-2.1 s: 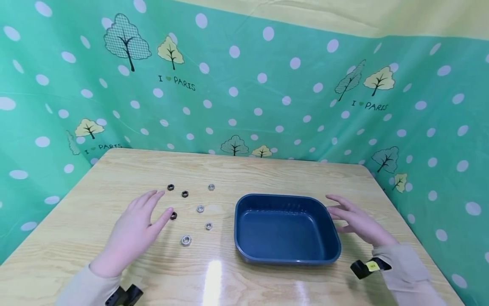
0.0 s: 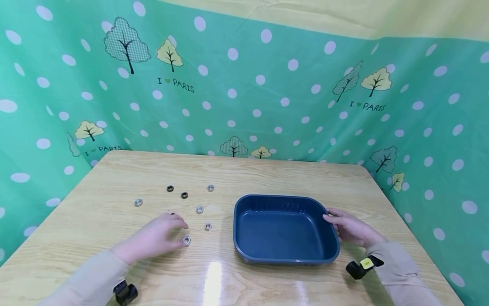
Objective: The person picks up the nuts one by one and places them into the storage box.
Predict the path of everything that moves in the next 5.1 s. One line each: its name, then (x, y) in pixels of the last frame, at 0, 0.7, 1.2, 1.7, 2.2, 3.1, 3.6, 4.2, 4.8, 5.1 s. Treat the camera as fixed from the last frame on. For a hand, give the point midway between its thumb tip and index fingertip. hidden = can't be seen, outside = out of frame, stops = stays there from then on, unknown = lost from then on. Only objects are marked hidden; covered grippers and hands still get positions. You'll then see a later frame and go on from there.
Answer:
large silver hex nut: (186, 241) (187, 241) (187, 241) (187, 242) (187, 238) (189, 226) (194, 224) (205, 215) (222, 205) (238, 199)
left hand: (183, 240) (182, 246) (181, 247) (181, 246) (182, 243) (183, 232) (188, 229) (199, 220) (217, 209) (232, 202)

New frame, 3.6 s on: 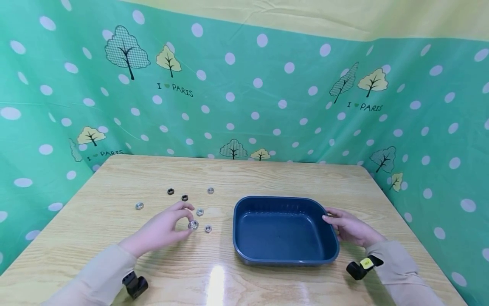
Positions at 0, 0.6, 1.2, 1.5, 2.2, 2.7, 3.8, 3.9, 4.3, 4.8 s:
large silver hex nut: (193, 225) (204, 216) (220, 206) (236, 200) (257, 187) (278, 176) (301, 193) (302, 196) (306, 217) (301, 227)
left hand: (188, 231) (198, 221) (216, 211) (231, 204) (254, 190) (275, 180) (300, 197) (301, 199) (304, 220) (297, 230)

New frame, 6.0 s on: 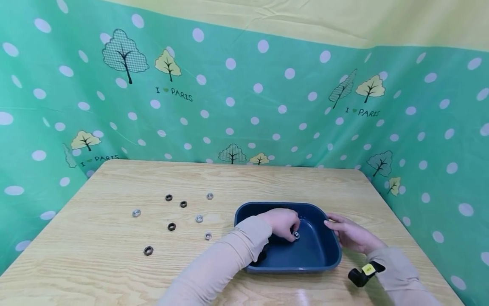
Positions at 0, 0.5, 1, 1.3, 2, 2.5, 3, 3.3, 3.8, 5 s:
left hand: (291, 238) (293, 238) (294, 238) (295, 238) (300, 226) (287, 217) (263, 205) (251, 202) (233, 207) (204, 223)

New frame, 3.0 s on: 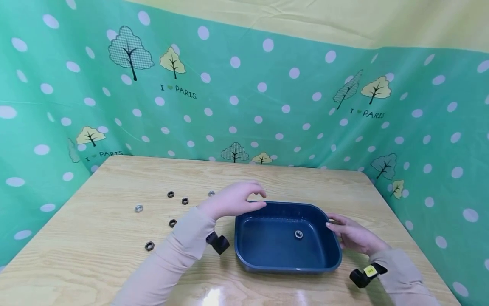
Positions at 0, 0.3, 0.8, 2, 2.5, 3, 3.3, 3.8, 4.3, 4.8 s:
left hand: (264, 204) (252, 201) (234, 206) (205, 220) (205, 226) (204, 228) (205, 230) (206, 235) stops

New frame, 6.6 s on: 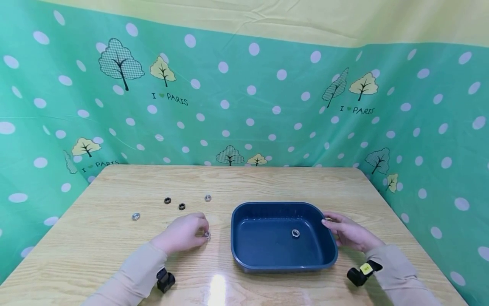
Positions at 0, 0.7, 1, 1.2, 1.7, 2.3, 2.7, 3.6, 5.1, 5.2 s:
small silver hex nut: (207, 235) (207, 231) (207, 230) (207, 229) (207, 226) (209, 223) (214, 220) (236, 210) (281, 203) (284, 205)
left hand: (203, 239) (203, 236) (202, 235) (202, 233) (203, 230) (204, 226) (209, 224) (232, 214) (279, 208) (281, 209)

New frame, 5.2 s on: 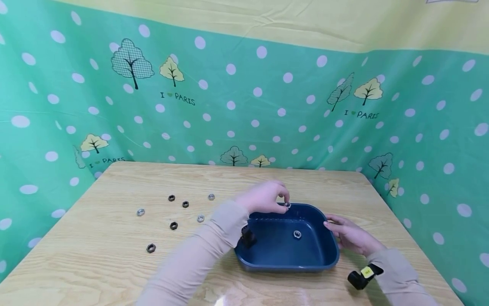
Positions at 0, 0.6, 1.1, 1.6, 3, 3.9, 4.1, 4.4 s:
small silver hex nut: (287, 205) (299, 217) (303, 224) (304, 233) (301, 244) stops
left hand: (285, 209) (296, 221) (300, 228) (301, 237) (298, 249) stops

